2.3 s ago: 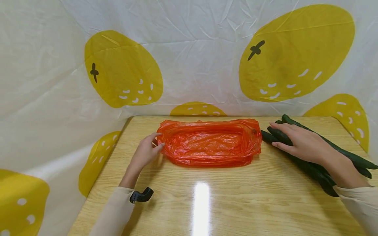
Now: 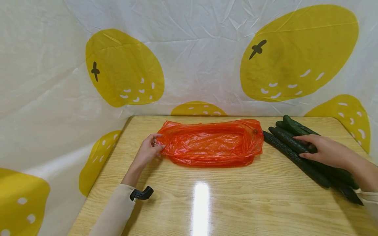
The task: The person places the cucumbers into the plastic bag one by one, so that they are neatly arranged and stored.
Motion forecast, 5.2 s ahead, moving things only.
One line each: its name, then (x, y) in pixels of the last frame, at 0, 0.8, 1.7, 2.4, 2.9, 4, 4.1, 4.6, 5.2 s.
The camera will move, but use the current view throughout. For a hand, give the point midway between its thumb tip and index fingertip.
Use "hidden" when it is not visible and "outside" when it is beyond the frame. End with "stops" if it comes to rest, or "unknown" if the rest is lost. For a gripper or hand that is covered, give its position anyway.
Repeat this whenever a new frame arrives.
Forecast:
straight slender cucumber: (298, 147) (299, 147) (296, 140) (278, 129) (254, 125) (218, 128) (216, 130) (212, 141) (210, 150)
right hand: (301, 148) (303, 150) (300, 140) (278, 128) (256, 125) (225, 130) (223, 132) (218, 142) (213, 151)

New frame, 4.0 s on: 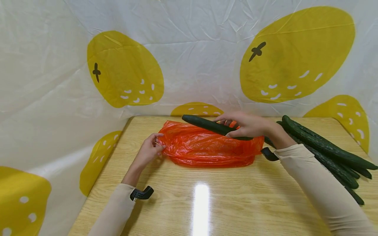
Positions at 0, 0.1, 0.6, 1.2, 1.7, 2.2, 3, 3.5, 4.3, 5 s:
straight slender cucumber: (217, 128) (215, 130) (212, 140) (209, 149) (209, 154) stops
right hand: (224, 129) (222, 131) (217, 141) (213, 150) (212, 154) (218, 154) (241, 148) (258, 143) (286, 140) (300, 138)

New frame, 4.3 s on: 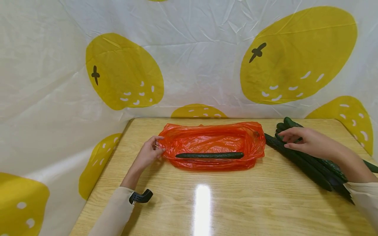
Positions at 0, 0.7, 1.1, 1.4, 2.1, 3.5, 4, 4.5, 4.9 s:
thick curved cucumber: (309, 138) (309, 138) (309, 138) (309, 138) (311, 141) (310, 138) (304, 136) (294, 132) (280, 131)
right hand: (287, 141) (302, 140) (311, 138) (314, 138) (318, 142) (313, 139) (307, 136) (297, 132) (284, 131)

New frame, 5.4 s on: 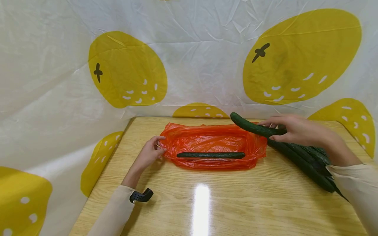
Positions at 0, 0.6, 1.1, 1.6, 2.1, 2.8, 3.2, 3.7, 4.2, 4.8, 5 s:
thick curved cucumber: (266, 132) (246, 132) (231, 135) (219, 140) (211, 142) (210, 146) stops
right hand: (269, 133) (250, 132) (235, 138) (223, 141) (212, 143) (208, 147) (209, 146) (225, 142) (246, 141) (271, 140) (280, 140)

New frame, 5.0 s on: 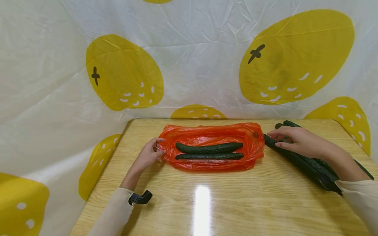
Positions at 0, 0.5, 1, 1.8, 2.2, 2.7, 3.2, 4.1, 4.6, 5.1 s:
slightly curved tapered cucumber: (298, 163) (298, 163) (298, 163) (297, 161) (295, 160) (293, 159) (292, 161) (291, 159) (293, 146) (290, 135)
right hand: (277, 141) (288, 146) (289, 149) (287, 150) (286, 150) (284, 152) (282, 154) (283, 152) (287, 141) (284, 131)

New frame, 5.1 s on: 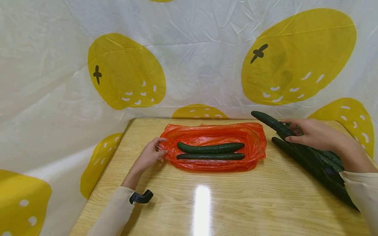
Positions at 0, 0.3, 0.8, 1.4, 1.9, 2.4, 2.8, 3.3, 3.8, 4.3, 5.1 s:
slightly curved tapered cucumber: (292, 136) (288, 131) (272, 128) (252, 128) (238, 129) (225, 129) (216, 131) (213, 133) (211, 136) (211, 139) (211, 145)
right hand: (287, 131) (282, 127) (269, 125) (249, 128) (236, 129) (224, 130) (215, 131) (211, 134) (208, 137) (209, 139) (211, 144)

